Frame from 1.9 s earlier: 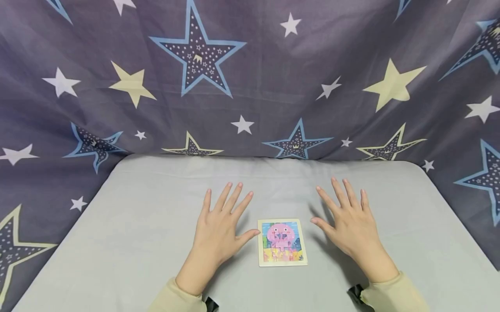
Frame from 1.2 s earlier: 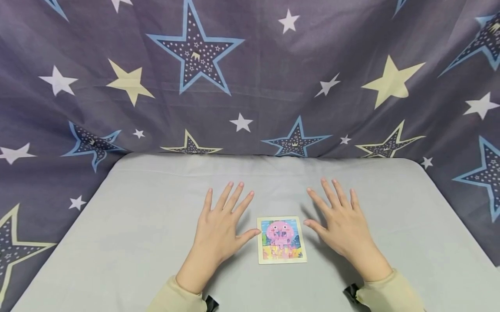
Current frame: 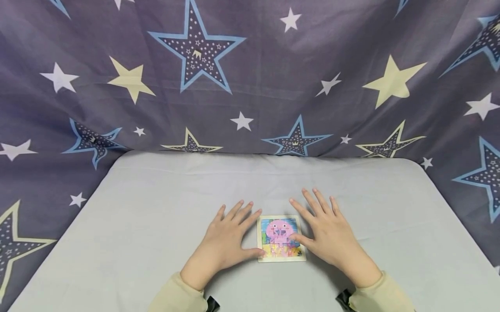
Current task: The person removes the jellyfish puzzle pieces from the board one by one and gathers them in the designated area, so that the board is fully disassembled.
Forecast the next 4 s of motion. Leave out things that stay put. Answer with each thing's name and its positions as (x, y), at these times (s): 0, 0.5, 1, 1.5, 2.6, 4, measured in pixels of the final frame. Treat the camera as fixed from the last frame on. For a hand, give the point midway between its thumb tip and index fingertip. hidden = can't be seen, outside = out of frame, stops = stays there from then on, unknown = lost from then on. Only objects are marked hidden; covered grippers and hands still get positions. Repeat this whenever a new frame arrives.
right hand: (286, 217) (281, 222) (276, 225) (268, 223) (265, 223) (260, 225)

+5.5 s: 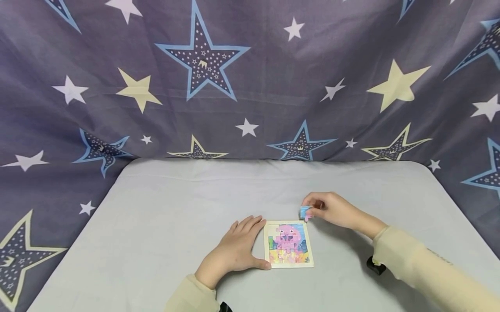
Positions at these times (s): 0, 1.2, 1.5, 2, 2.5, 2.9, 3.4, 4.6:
blue and pink corner puzzle piece: (305, 213) (316, 194) stops
right hand: (299, 211) (311, 190) (310, 192) (306, 197) (288, 212) (278, 228) (275, 232) (276, 232)

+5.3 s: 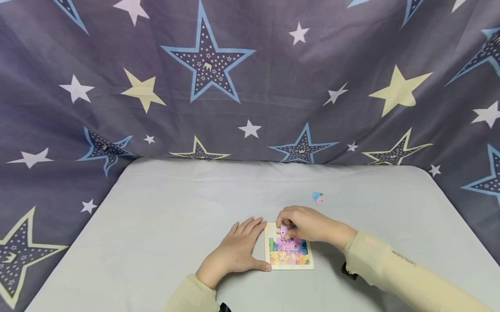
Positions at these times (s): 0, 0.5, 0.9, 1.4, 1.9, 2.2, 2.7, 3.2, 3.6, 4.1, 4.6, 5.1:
pink jellyfish eyes puzzle piece: (286, 232) (286, 232) (289, 231) (302, 224) (325, 212) (335, 203) (334, 197) stops
right hand: (276, 233) (280, 230) (283, 230) (295, 224) (318, 212) (328, 202) (329, 192) (326, 193) (326, 193) (320, 199) (303, 219) (291, 231)

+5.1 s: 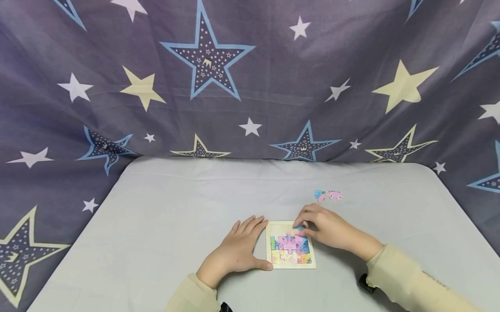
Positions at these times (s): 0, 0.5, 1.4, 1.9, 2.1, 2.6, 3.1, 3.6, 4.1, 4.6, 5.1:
blue and pink corner puzzle piece: (301, 230) (301, 230) (300, 228) (301, 228) (301, 229) (312, 227) (334, 219) (351, 206) (352, 198) stops
right hand: (292, 230) (291, 236) (290, 231) (291, 230) (292, 228) (303, 224) (326, 213) (342, 201) (343, 193) (341, 193) (339, 193)

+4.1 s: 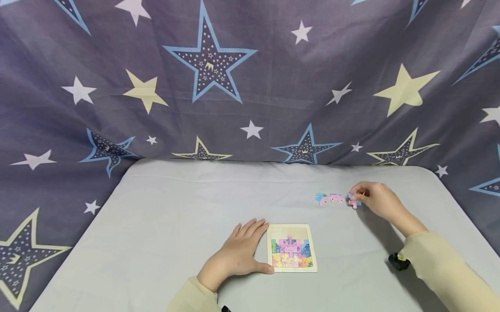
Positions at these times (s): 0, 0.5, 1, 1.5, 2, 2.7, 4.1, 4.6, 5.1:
right hand: (345, 195) (343, 196) (341, 195) (325, 207) (301, 226) (277, 242) stops

